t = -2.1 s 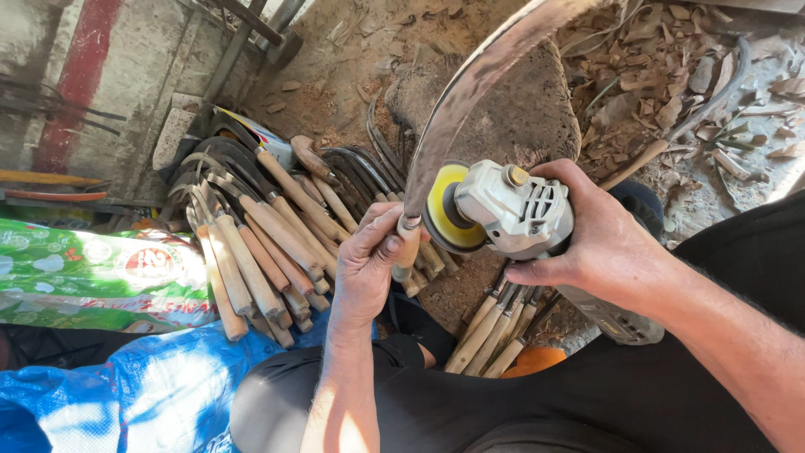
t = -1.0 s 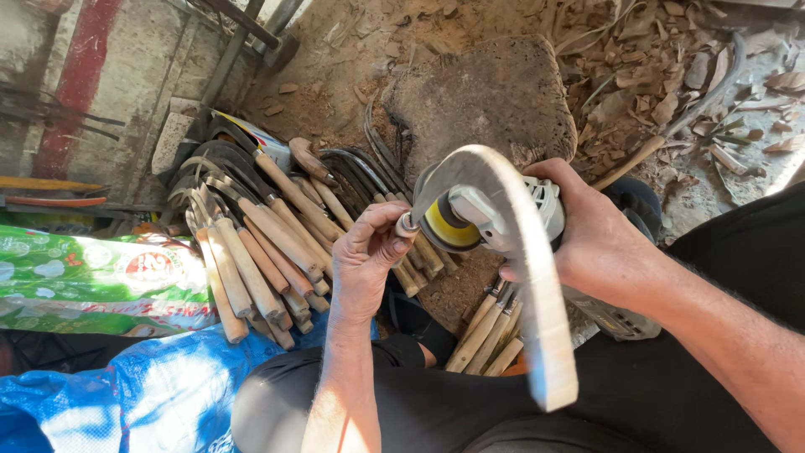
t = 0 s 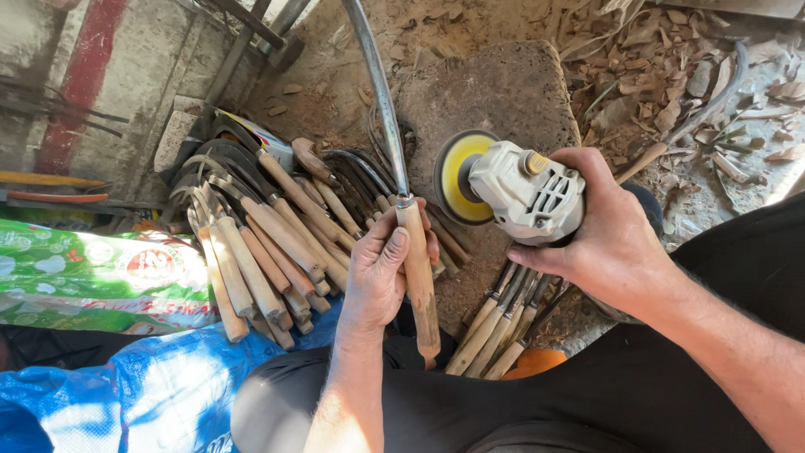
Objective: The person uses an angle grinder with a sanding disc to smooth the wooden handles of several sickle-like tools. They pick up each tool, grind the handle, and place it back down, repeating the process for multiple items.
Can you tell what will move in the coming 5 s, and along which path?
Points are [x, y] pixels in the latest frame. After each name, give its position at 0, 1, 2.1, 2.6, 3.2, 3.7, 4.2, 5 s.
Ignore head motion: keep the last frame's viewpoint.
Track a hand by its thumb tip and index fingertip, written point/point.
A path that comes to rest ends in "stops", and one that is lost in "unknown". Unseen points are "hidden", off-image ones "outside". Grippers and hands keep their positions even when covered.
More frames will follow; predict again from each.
angle grinder with yellow sanding disc: [541, 208] [524, 208] [521, 204] [516, 207] [526, 206] [522, 209] [516, 212] [520, 207]
sickle with wooden handle: [406, 208] [433, 215] [422, 208] [425, 211] [424, 212] [429, 216] [442, 224] [430, 216]
left hand: [400, 232]/[421, 203] [438, 238]/[435, 212] [426, 231]/[424, 203] [434, 236]/[428, 205] [407, 228]/[428, 205] [413, 231]/[434, 210] [429, 238]/[443, 217] [417, 236]/[434, 211]
right hand: [510, 256]/[546, 163] [531, 238]/[526, 153] [547, 230]/[523, 154] [528, 235]/[519, 153] [532, 227]/[533, 149] [528, 232]/[525, 154] [529, 232]/[516, 158] [531, 238]/[528, 157]

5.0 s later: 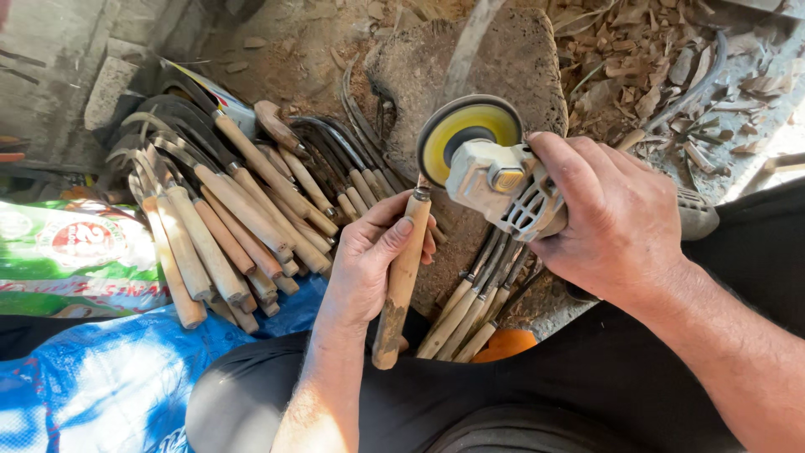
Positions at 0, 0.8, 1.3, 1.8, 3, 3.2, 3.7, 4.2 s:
angle grinder with yellow sanding disc: [522, 195] [553, 197] [558, 196] [565, 193] [570, 198] [570, 197] [557, 203] [525, 229]
sickle with wooden handle: [420, 201] [362, 190] [326, 179] [285, 194] [354, 190] [353, 185] [345, 187] [355, 224]
left hand: [407, 224]/[423, 195] [358, 215]/[366, 166] [320, 198]/[334, 169] [302, 203]/[276, 174] [303, 222]/[297, 167] [306, 211]/[286, 175] [250, 230]/[208, 187] [271, 284]/[249, 217]
right hand: [528, 228]/[538, 141] [516, 240]/[553, 139] [521, 241]/[560, 141] [522, 236]/[560, 137] [529, 239]/[581, 137] [527, 243]/[578, 141] [521, 261]/[560, 154] [496, 300]/[510, 168]

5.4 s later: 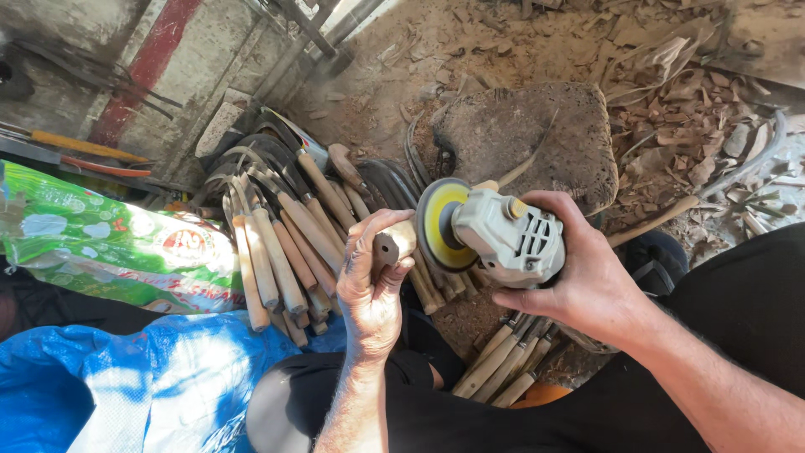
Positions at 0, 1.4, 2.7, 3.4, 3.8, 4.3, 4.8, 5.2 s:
angle grinder with yellow sanding disc: [518, 245] [516, 252] [514, 242] [508, 240] [506, 247] [505, 258] [512, 250] [527, 230]
sickle with wooden handle: [484, 187] [478, 182] [482, 181] [483, 178] [474, 172] [469, 170] [476, 176] [428, 201]
left hand: [416, 260]/[396, 217] [406, 259]/[394, 225] [394, 257]/[369, 227] [413, 257]/[376, 235] [405, 259]/[376, 232] [402, 262]/[382, 236] [412, 262]/[388, 236] [401, 247]/[364, 224]
right hand: [497, 306]/[515, 205] [498, 306]/[514, 208] [498, 294]/[521, 203] [492, 296]/[509, 205] [489, 306]/[507, 210] [492, 315]/[503, 216] [497, 304]/[512, 205] [507, 284]/[535, 196]

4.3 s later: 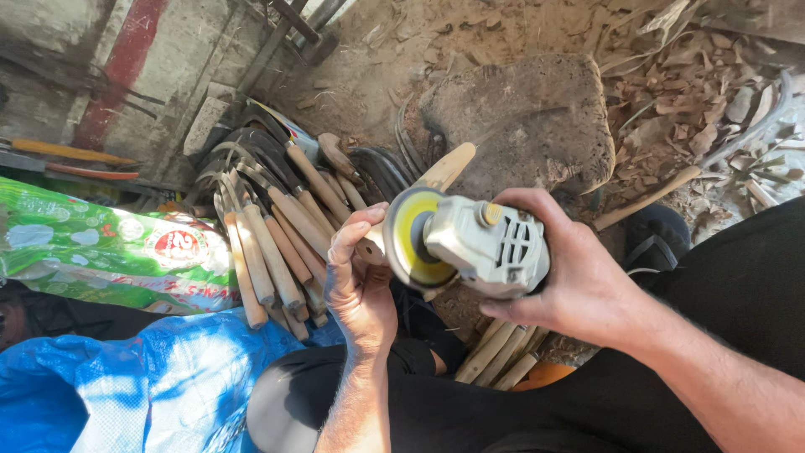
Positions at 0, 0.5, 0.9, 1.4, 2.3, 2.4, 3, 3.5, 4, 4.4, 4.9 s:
angle grinder with yellow sanding disc: [496, 249] [502, 240] [518, 219] [504, 237] [494, 256] [496, 244] [493, 256] [496, 238] [499, 237] [501, 242] [519, 214]
sickle with wooden handle: [455, 160] [462, 166] [415, 194] [454, 157] [465, 145] [465, 143] [468, 142] [459, 161] [466, 169] [468, 165] [447, 140]
left hand: [391, 258]/[368, 233] [401, 257]/[374, 232] [389, 243]/[350, 221] [388, 248]/[348, 228] [365, 255]/[357, 237] [379, 258]/[357, 238] [385, 260]/[364, 240] [385, 260]/[356, 244] [407, 261]/[364, 242] [402, 263]/[369, 241] [365, 239]/[333, 215]
right hand: [484, 308]/[492, 206] [489, 297]/[501, 194] [500, 275]/[525, 184] [493, 296]/[504, 197] [488, 308]/[499, 198] [486, 303]/[501, 196] [487, 307]/[496, 199] [490, 303]/[501, 202] [489, 295]/[501, 195] [494, 302]/[501, 196] [500, 276]/[528, 178]

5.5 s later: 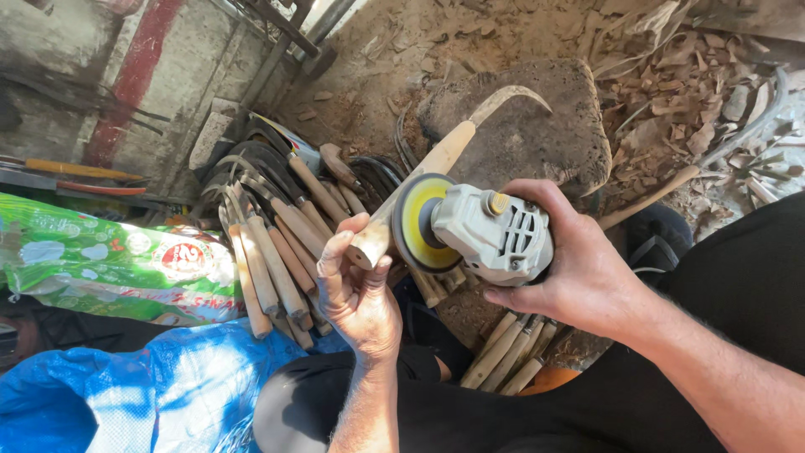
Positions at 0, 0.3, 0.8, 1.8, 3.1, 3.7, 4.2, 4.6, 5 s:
angle grinder with yellow sanding disc: [498, 237] [497, 235] [487, 253] [465, 194] [476, 169] [483, 173] [469, 195] [468, 202] [473, 194]
sickle with wooden handle: [457, 138] [457, 142] [464, 129] [437, 126] [440, 115] [375, 175] [446, 124] [445, 129] [452, 125]
left hand: [389, 260]/[347, 236] [399, 266]/[359, 241] [366, 259]/[352, 235] [367, 236]/[337, 211] [361, 228]/[329, 200] [349, 226]/[329, 210] [366, 229]/[336, 205] [373, 237]/[340, 212] [375, 237]/[342, 206]
right hand: [488, 295]/[500, 194] [486, 294]/[502, 190] [483, 306]/[495, 202] [468, 264]/[466, 151] [471, 232]/[483, 132] [472, 235]/[489, 130] [461, 256]/[471, 147] [468, 265]/[471, 156] [473, 266]/[475, 154]

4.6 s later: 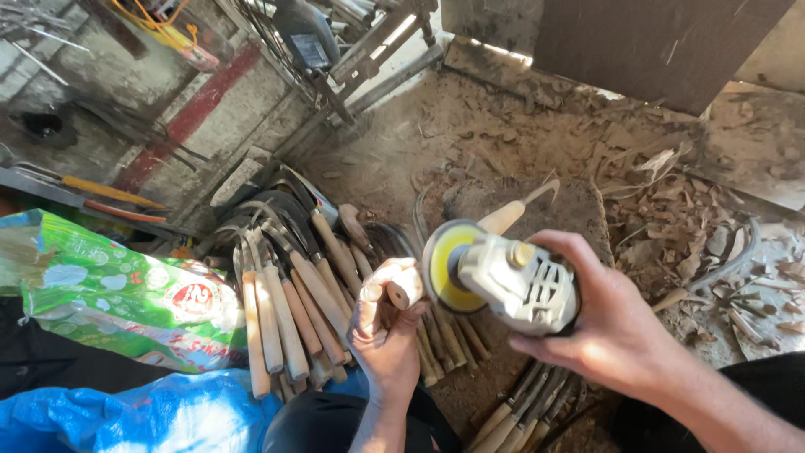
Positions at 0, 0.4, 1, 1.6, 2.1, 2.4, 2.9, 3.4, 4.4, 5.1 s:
angle grinder with yellow sanding disc: [522, 286] [530, 280] [527, 289] [522, 290] [527, 281] [521, 297] [528, 283] [514, 304] [538, 259] [524, 280]
sickle with wooden handle: [506, 215] [514, 214] [516, 216] [504, 212] [520, 220] [521, 222] [524, 225] [517, 216] [434, 257] [525, 228]
left hand: [420, 301]/[396, 273] [424, 302]/[399, 269] [415, 297]/[399, 267] [425, 298]/[395, 268] [420, 298]/[399, 269] [398, 288]/[393, 262] [395, 295]/[388, 268] [420, 298]/[401, 268] [409, 298]/[389, 262] [412, 300]/[397, 266]
right hand: [517, 345]/[528, 244] [525, 348]/[534, 244] [525, 353]/[534, 246] [527, 353]/[525, 248] [521, 348]/[527, 242] [521, 356]/[529, 250] [522, 350]/[527, 244] [519, 362]/[521, 254] [531, 319]/[548, 229] [528, 347]/[531, 242]

